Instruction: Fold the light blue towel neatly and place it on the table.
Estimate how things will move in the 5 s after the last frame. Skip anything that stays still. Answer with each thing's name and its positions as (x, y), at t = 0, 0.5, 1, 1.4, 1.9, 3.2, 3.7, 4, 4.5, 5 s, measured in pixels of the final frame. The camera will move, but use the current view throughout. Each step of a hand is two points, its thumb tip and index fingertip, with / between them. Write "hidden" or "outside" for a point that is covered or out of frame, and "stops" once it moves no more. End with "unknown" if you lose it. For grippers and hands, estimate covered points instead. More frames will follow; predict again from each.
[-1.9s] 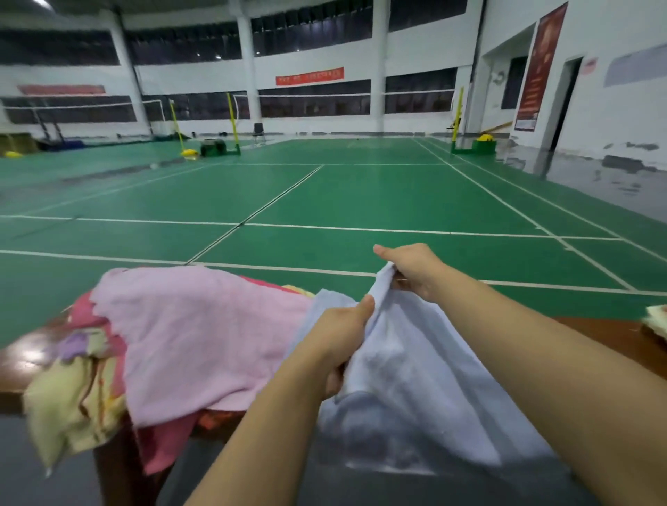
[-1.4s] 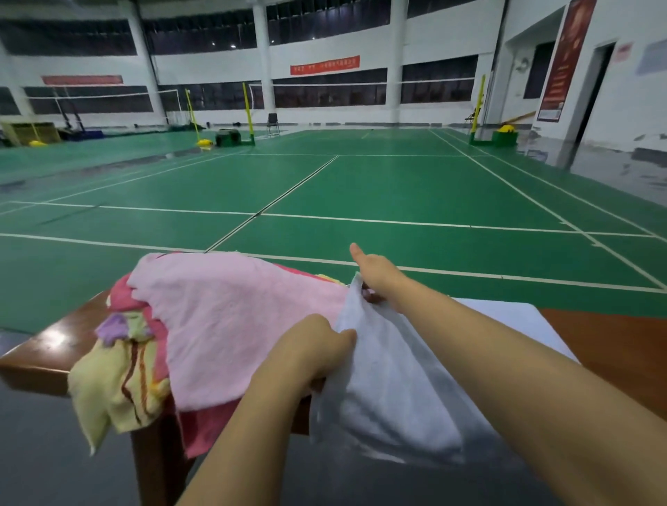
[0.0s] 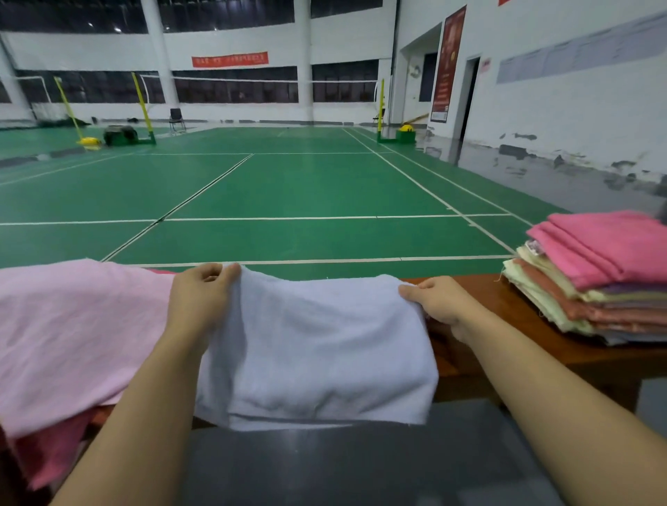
light blue towel: (318, 349) (342, 292) (367, 281) (373, 341) (381, 341) (415, 346) (421, 295) (412, 297) (398, 334) (401, 329)
left hand: (238, 264)/(240, 279) (230, 219)/(243, 230) (257, 210)/(257, 200) (287, 300)/(276, 294) (369, 332)/(342, 344) (372, 291)/(341, 290) (371, 224)/(349, 212) (358, 224)/(337, 199) (360, 288)/(338, 263) (395, 314)/(372, 319)
right hand: (397, 289)/(410, 303) (456, 229)/(462, 226) (459, 234)/(481, 193) (441, 307)/(454, 275) (371, 313)/(359, 308) (434, 299)/(453, 320) (460, 252)/(456, 263) (445, 256)/(458, 240) (418, 308)/(452, 290) (419, 308)/(417, 309)

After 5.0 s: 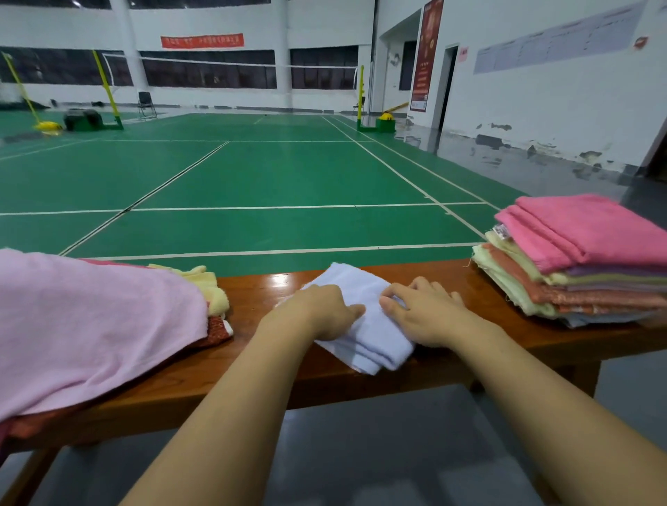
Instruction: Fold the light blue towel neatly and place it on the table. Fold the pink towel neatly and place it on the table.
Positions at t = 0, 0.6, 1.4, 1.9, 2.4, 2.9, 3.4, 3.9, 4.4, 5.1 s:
light blue towel: (363, 318) (364, 316) (599, 204) (593, 230) (578, 223) stops
light pink striped towel: (89, 323) (89, 323) (89, 323) (89, 323) (89, 323) (89, 323) outside (22, 321) (232, 325) (313, 328)
left hand: (358, 303)/(337, 309) (343, 289)/(318, 287) (569, 172)/(525, 169) (563, 211)/(519, 203) (485, 189)/(446, 184) (203, 212)/(176, 211) (112, 292)/(100, 287) (170, 267)/(155, 269) (296, 305)/(279, 297) (347, 285)/(340, 292)
right hand: (384, 296)/(384, 297) (383, 292)/(384, 274) (625, 175)/(614, 182) (622, 215)/(604, 215) (519, 181)/(514, 167) (247, 217)/(252, 201) (157, 280)/(188, 293) (207, 248)/(222, 246) (338, 280)/(349, 279) (387, 262)/(387, 260)

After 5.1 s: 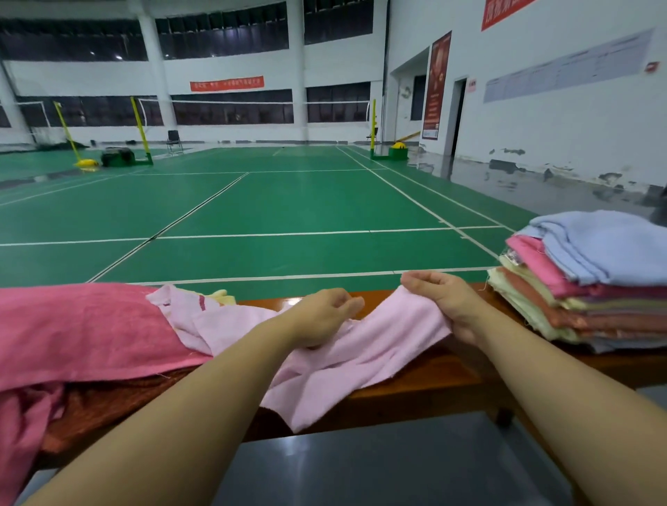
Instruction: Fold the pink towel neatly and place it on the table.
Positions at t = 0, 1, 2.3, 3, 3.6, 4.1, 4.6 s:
light pink striped towel: (328, 349) (373, 344) (371, 336) (365, 328) (337, 298) (325, 265) (331, 212)
left hand: (362, 307)/(355, 315) (313, 335)/(303, 336) (313, 322)/(281, 336) (301, 286)/(298, 290) (258, 274)/(223, 280) (247, 219)/(249, 237) (256, 154)/(253, 169)
right hand: (401, 285)/(401, 282) (312, 364)/(322, 350) (346, 304)/(355, 302) (369, 283)/(386, 292) (417, 243)/(435, 260) (410, 210)/(418, 223) (423, 167)/(441, 189)

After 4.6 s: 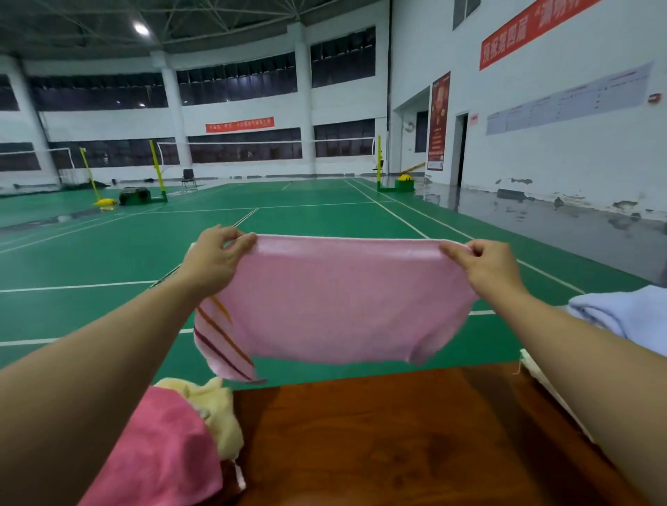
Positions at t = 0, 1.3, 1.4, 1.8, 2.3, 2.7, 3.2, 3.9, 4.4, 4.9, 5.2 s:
light pink striped towel: (339, 299) (351, 469) (355, 474) (370, 502) (325, 483) (328, 467) (345, 462) (316, 465) (311, 463) (285, 469) (275, 471)
left hand: (255, 234)/(252, 249) outside outside outside (484, 482)/(461, 485) (542, 441)/(539, 445) (564, 448)/(513, 415) (547, 450)/(502, 449) (521, 441)/(508, 451) (470, 401)/(481, 418) (434, 388)/(446, 408)
right hand: (440, 243)/(462, 267) (526, 466)/outside (535, 471)/outside (553, 490)/outside (517, 413)/(523, 428) (480, 373)/(495, 374) (479, 381)/(512, 376) (467, 361)/(491, 359) (470, 336)/(474, 331) (483, 385)/(483, 383) (483, 380)/(478, 376)

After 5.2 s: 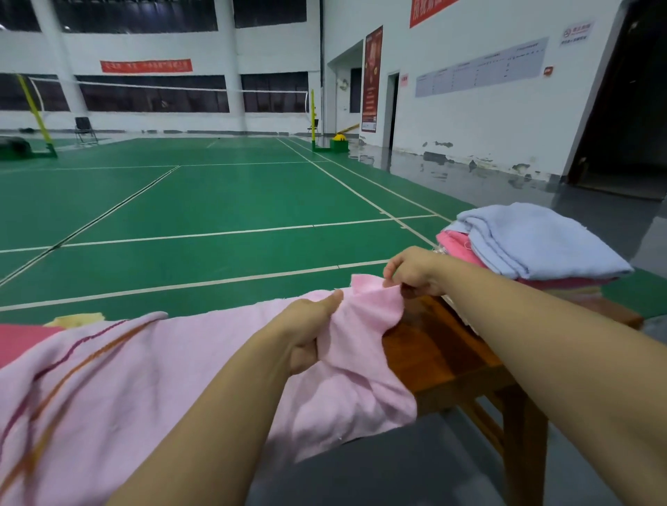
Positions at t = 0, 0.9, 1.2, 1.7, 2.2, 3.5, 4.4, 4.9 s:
light pink striped towel: (193, 386) (232, 372) (281, 360) (285, 389) (213, 405) (226, 395) (228, 361) (234, 325)
left hand: (344, 293)/(355, 311) (395, 264)/(410, 293) (434, 251)/(447, 267) (337, 254)/(355, 283) (133, 330)/(155, 347) (107, 350)/(75, 351) (82, 277)/(96, 303) (112, 273)/(122, 270)
right hand: (389, 289)/(385, 286) (378, 220)/(404, 203) (416, 200)/(446, 183) (323, 219)/(346, 202) (127, 276)/(166, 243) (298, 316)/(323, 317) (327, 267)/(334, 279) (330, 270)/(349, 240)

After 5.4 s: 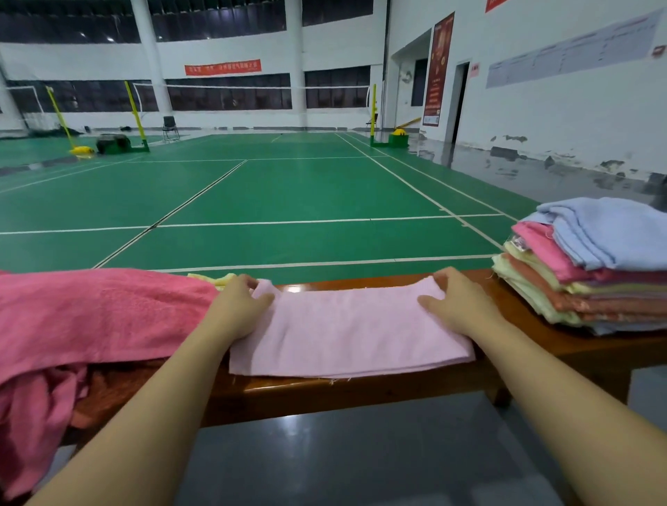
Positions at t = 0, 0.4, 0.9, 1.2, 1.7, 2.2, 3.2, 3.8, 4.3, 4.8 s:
light pink striped towel: (349, 332) (351, 332) (368, 333) (376, 342) (373, 343) (372, 328) (375, 328) (374, 331) (370, 327) (377, 322)
left hand: (272, 291)/(259, 288) (335, 335)/(307, 350) (345, 300)/(321, 298) (354, 297)/(343, 286) (345, 311)/(316, 318) (333, 260)/(294, 249) (340, 288)/(324, 270) (371, 314)/(352, 295) (353, 292)/(319, 277) (347, 293)/(311, 290)
right hand: (420, 299)/(437, 276) (371, 303)/(367, 298) (385, 306)/(408, 318) (402, 302)/(424, 316) (381, 311)/(415, 310) (393, 265)/(407, 292) (399, 291)/(422, 281) (382, 307)/(377, 294) (386, 308)/(388, 297) (404, 298)/(422, 291)

